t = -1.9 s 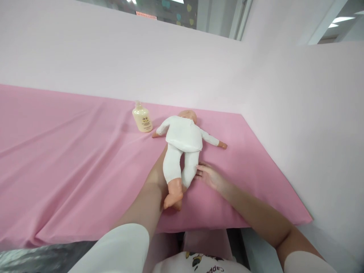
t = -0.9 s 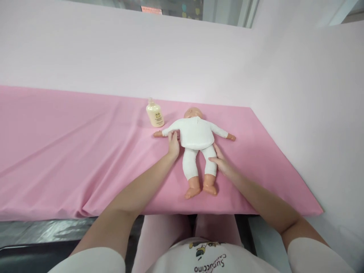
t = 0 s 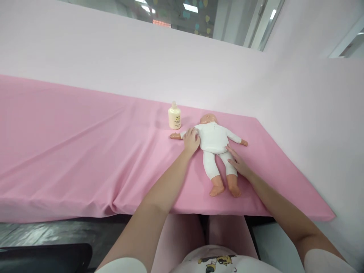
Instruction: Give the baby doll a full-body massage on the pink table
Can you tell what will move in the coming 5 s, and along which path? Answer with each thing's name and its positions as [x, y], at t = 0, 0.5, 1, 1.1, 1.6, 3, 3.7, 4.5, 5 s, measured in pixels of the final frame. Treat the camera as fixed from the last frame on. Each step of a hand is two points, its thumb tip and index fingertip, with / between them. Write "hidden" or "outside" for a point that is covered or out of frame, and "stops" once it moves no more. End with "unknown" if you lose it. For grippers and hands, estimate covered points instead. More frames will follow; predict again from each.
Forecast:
left hand: [196, 137]/[198, 131] [184, 138]/[188, 131] [188, 137]/[190, 127] [188, 136]/[189, 126] [190, 136]/[186, 128] [204, 142]/[205, 131] [212, 133]/[212, 126] [211, 135]/[210, 126] unknown
right hand: [226, 159]/[224, 146] [221, 138]/[221, 130] [187, 116]/[188, 105] [179, 113]/[179, 101] [170, 115]/[170, 106] [208, 137]/[207, 129] [208, 139]/[206, 129] [210, 149]/[212, 138] [205, 136]/[204, 128]

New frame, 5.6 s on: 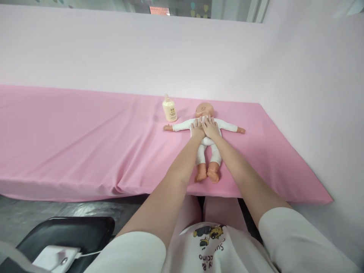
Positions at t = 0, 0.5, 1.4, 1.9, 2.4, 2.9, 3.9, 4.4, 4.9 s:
left hand: [206, 128]/[204, 120] [205, 127]/[200, 119] [201, 124]/[194, 118] [200, 124]/[194, 118] [201, 124]/[193, 118] [201, 124]/[194, 118] stops

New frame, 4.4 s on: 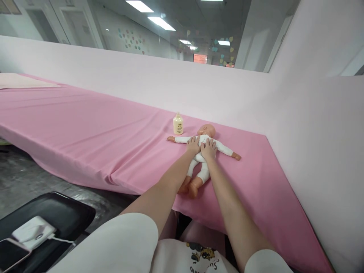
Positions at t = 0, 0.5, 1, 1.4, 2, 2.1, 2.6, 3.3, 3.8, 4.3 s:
left hand: [203, 144]/[198, 136] [204, 145]/[200, 137] [204, 150]/[203, 142] [202, 151]/[203, 143] [198, 146]/[201, 141] [197, 145]/[201, 140] [197, 146]/[200, 141] [198, 146]/[200, 141] [201, 150]/[205, 143] [201, 152]/[205, 143]
right hand: [202, 143]/[208, 139] [204, 145]/[209, 141] [207, 148]/[211, 144] [206, 150]/[210, 144] [210, 150]/[211, 143] [209, 149]/[211, 142] [209, 150]/[211, 143] [208, 149]/[211, 143] [196, 153]/[198, 143] [199, 144]/[202, 136]

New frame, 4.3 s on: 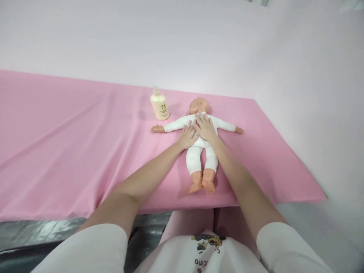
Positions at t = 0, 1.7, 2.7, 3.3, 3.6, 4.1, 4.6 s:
left hand: [199, 134]/[199, 122] [193, 125]/[195, 120] [199, 135]/[203, 131] [199, 134]/[204, 126] [195, 130]/[200, 123] [193, 128]/[195, 121] [190, 126]/[191, 119]
right hand: [194, 125]/[194, 114] [197, 125]/[196, 126] [193, 126]/[189, 122] [200, 122]/[202, 114] [204, 122]/[210, 116] [197, 130]/[205, 123] [190, 134]/[187, 122]

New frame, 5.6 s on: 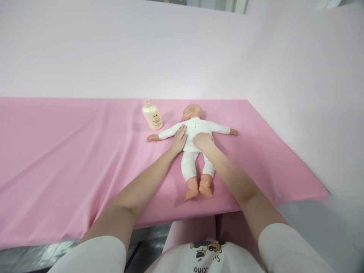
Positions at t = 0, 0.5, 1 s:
left hand: [187, 134]/[188, 127] [195, 142]/[195, 139] [191, 136]/[194, 134]

